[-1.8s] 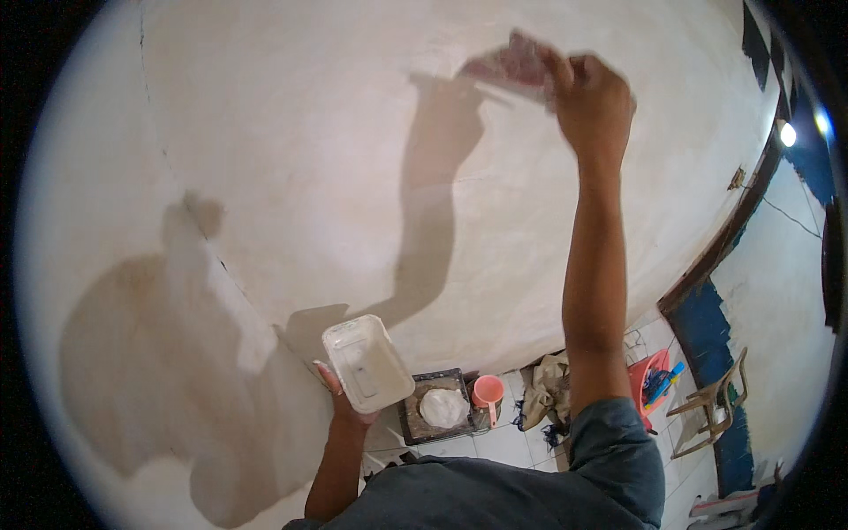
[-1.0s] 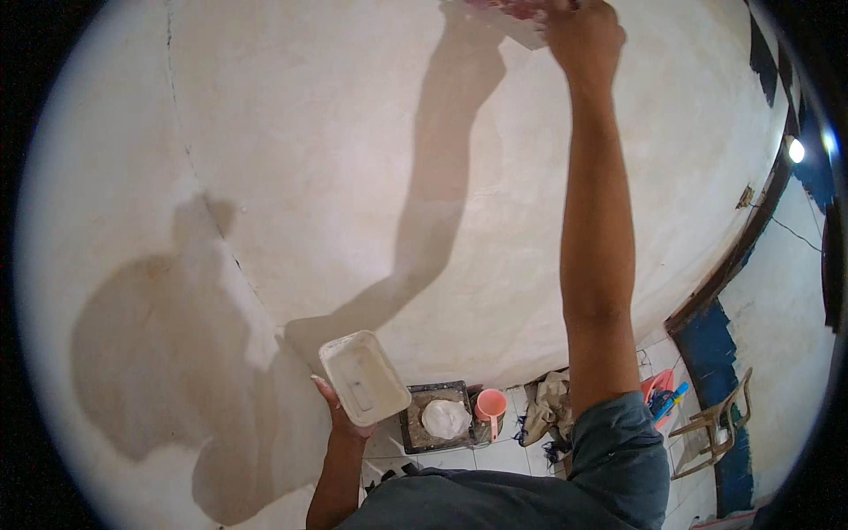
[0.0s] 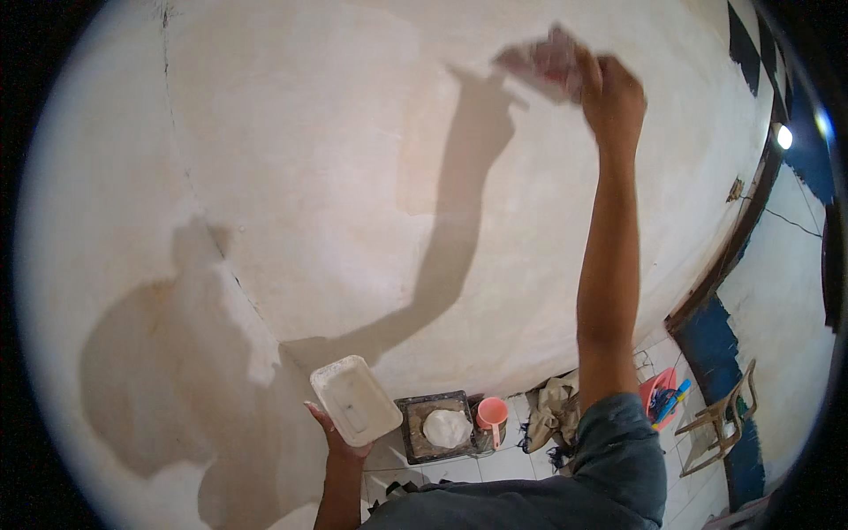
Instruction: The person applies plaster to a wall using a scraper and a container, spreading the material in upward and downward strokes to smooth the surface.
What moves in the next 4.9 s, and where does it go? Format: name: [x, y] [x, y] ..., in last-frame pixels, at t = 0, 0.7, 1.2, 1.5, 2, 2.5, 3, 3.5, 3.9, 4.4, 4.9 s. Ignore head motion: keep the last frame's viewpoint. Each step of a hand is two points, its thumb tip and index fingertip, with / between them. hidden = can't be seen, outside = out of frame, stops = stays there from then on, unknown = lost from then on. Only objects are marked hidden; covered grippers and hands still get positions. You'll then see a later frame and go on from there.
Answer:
red plastic plaster scraper: [546, 66] [554, 63] [459, 191] [504, 44] [445, 116] [441, 210] outside [511, 220] [571, 90] [480, 43] [578, 123]
white rectangular plastic container: [355, 400] [355, 403] [362, 402] [354, 405] [354, 403] [353, 399] [342, 397] [364, 396] [368, 393] [358, 393] [370, 392]
left hand: [305, 405]/[342, 378] [308, 406]/[342, 382] [313, 407]/[350, 385] [304, 413]/[340, 386] [301, 410]/[343, 384] [296, 406]/[339, 376] [289, 402]/[331, 372] [310, 391]/[357, 373] [311, 386]/[360, 366] [304, 387]/[352, 367] [311, 383]/[362, 365]
right hand: [578, 59]/[587, 75] [588, 56]/[595, 73] [480, 183]/[491, 178] [538, 42]/[549, 51] [484, 111]/[489, 107] [461, 199]/[469, 197] outside [532, 234]/[540, 225] [581, 113]/[585, 95] [504, 71]/[493, 57] [570, 139]/[570, 128]

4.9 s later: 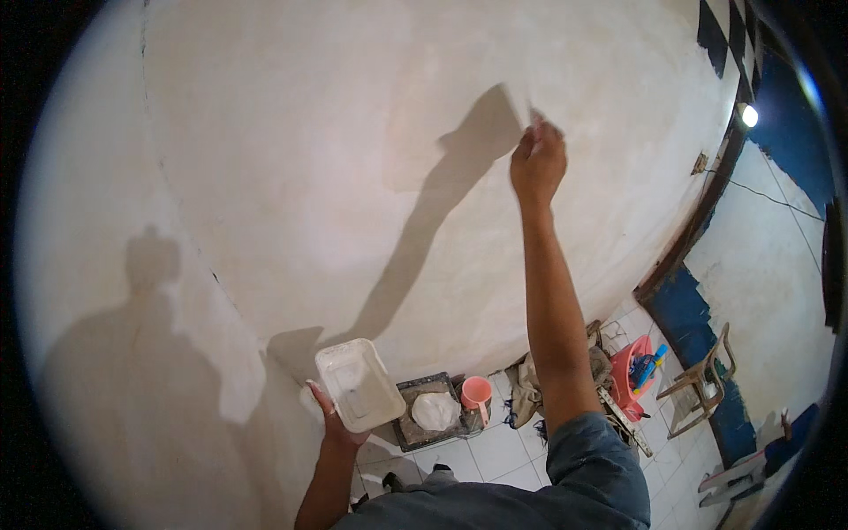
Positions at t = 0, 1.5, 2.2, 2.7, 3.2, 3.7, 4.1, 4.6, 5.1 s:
red plastic plaster scraper: [533, 121] [443, 363] [443, 363] [437, 362] [443, 354] [560, 47] [466, 103] [572, 53] [416, 7]
white rectangular plastic container: [360, 386] [411, 379] [432, 372] [432, 376] [416, 384] [408, 377] [398, 382] [392, 384] [357, 390]
left hand: [304, 385]/[348, 362] [362, 381]/[410, 358] [392, 365]/[429, 348] [389, 362]/[429, 349] [370, 381]/[412, 362] [358, 383]/[394, 353] [348, 390]/[383, 359] [344, 389]/[376, 361] [305, 399]/[338, 368]
right hand: [525, 136]/[525, 125] [452, 357]/[457, 337] [453, 361]/[458, 341] [449, 357]/[449, 344] [460, 353]/[448, 340] [562, 70]/[560, 49] [473, 123]/[467, 102] [565, 60]/[565, 66] [397, 32]/[408, 18]

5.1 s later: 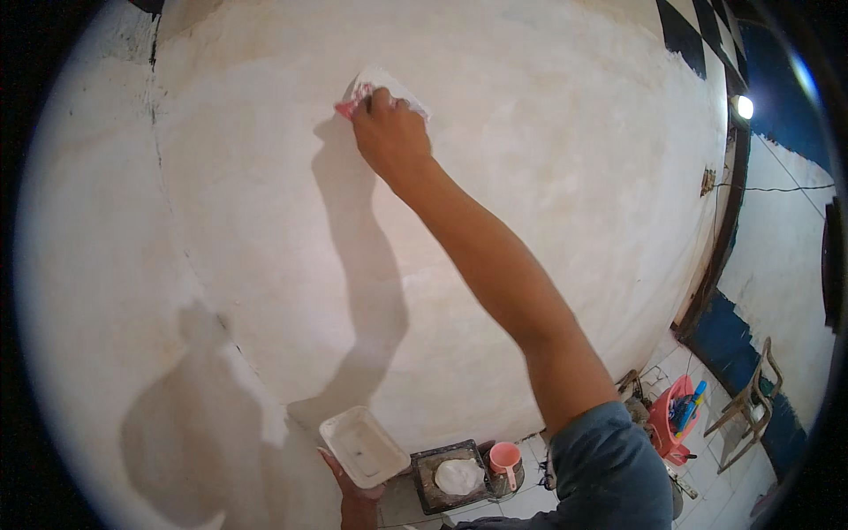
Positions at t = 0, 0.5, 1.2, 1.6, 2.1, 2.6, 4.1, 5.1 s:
red plastic plaster scraper: [379, 95] [528, 153] [560, 168] [512, 142] [451, 165] [466, 221] [389, 146] [338, 117]
white rectangular plastic container: [364, 447] [348, 460] [350, 459] [355, 457] [352, 458] [357, 452] [367, 445] [372, 456]
left hand: [313, 450]/[347, 426] [303, 462]/[334, 439] [306, 459]/[338, 438] [311, 456]/[341, 436] [307, 459]/[339, 436] [309, 453]/[340, 430] [323, 453]/[347, 425] [330, 473]/[350, 445]
right hand: [366, 121]/[375, 106] [548, 183]/[528, 166] [571, 177]/[577, 164] [540, 157]/[540, 151] [472, 148]/[475, 144] [480, 201]/[488, 195] [407, 138]/[410, 116] [345, 122]/[363, 103]

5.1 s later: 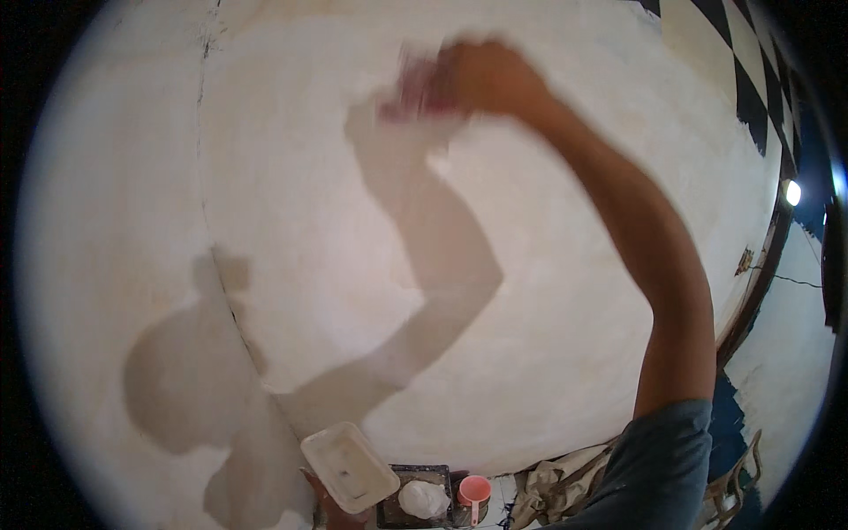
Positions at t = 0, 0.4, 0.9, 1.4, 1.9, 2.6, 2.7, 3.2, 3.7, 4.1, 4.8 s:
red plastic plaster scraper: [421, 90] [501, 31] [562, 58] [547, 145] [526, 229] [629, 175] [592, 158] [522, 213] [584, 256] [401, 268] [559, 283]
white rectangular plastic container: [350, 466] [353, 473] [359, 473] [365, 472] [370, 471] [384, 473] [383, 474] [382, 475] [380, 473] [373, 472] [372, 470]
right hand: [429, 97]/[452, 84] [518, 23]/[544, 29] [600, 28]/[597, 39] [556, 13]/[540, 1] [538, 250]/[530, 224] [626, 184]/[626, 177] [587, 179]/[589, 164] [533, 245]/[528, 220] [568, 277]/[571, 272] [419, 285]/[418, 268] [549, 290]/[548, 287]

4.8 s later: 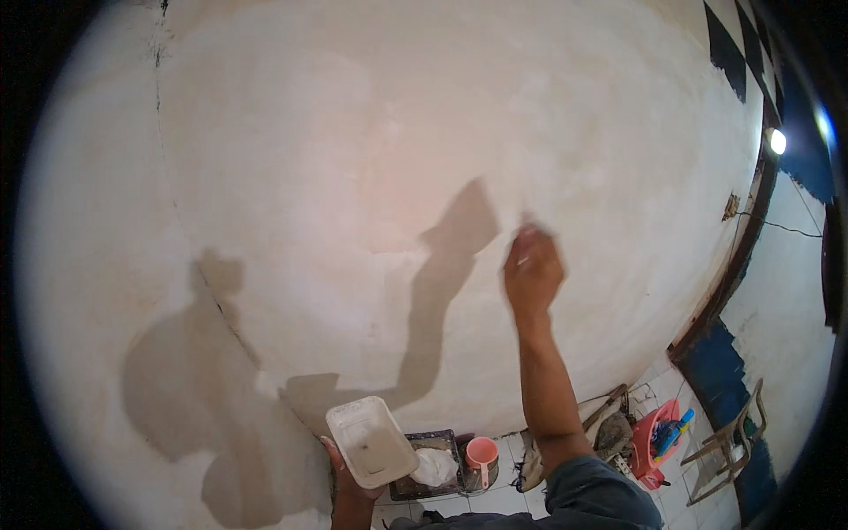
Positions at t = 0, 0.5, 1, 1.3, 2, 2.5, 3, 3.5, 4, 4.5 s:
red plastic plaster scraper: [527, 232] [341, 279] [497, 203] [394, 157] [359, 83] [401, 238] [498, 233] [504, 57] [558, 186] [543, 185]
white rectangular plastic container: [371, 441] [367, 440] [347, 442] [332, 441] [318, 438] [327, 448] [338, 450] [341, 448] [339, 444] [332, 446]
left hand: [318, 441]/[359, 420] [317, 440]/[356, 420] [296, 436]/[334, 418] [282, 434]/[319, 416] [270, 431]/[308, 414] [276, 438]/[314, 420] [291, 442]/[330, 428] [291, 436]/[333, 422] [290, 431]/[331, 419] [283, 437]/[322, 423]
right hand: [518, 240]/[517, 237] [356, 295]/[347, 283] [500, 224]/[503, 223] [402, 164]/[396, 145] [374, 97]/[368, 87] [412, 258]/[402, 245] [510, 253]/[509, 239] [530, 79]/[513, 63] [559, 199]/[554, 180] [534, 210]/[541, 189]

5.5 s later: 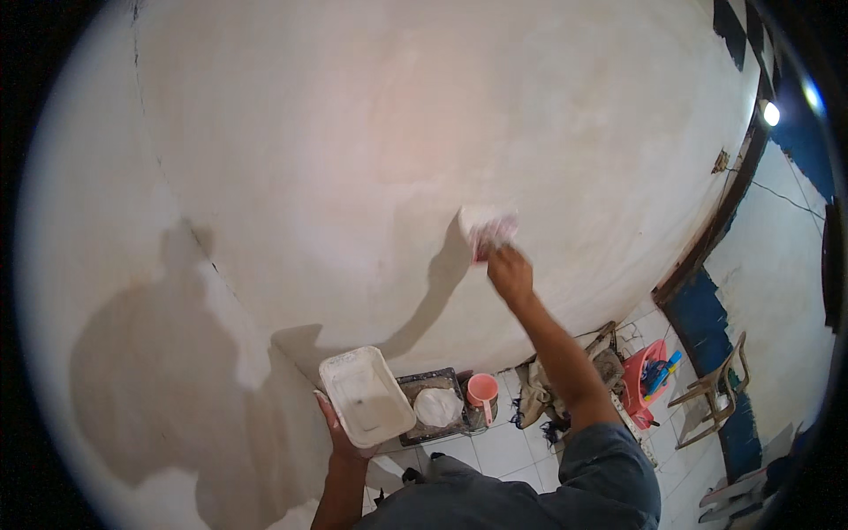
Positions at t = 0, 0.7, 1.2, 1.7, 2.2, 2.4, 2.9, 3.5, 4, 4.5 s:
red plastic plaster scraper: [488, 231] [380, 264] [468, 64] [424, 194] [405, 239] [514, 187] [367, 284] [391, 365] [390, 370] [383, 371]
white rectangular plastic container: [367, 396] [349, 406] [348, 407] [346, 405] [347, 403] [352, 402] [344, 405] [353, 388] [357, 385] [372, 379]
left hand: [313, 396]/[348, 373] [298, 409]/[330, 384] [296, 411]/[330, 385] [295, 406]/[329, 382] [299, 405]/[331, 380] [302, 402]/[335, 379] [293, 407]/[328, 380] [301, 387]/[348, 361] [303, 380]/[353, 356] [323, 372]/[371, 353]
right hand: [495, 246]/[489, 240] [383, 274]/[379, 257] [485, 79]/[469, 64] [440, 207]/[429, 193] [418, 255]/[410, 240] [498, 205]/[509, 188] [376, 301]/[361, 289] [408, 358]/[412, 325] [401, 363]/[403, 334] [396, 372]/[399, 338]

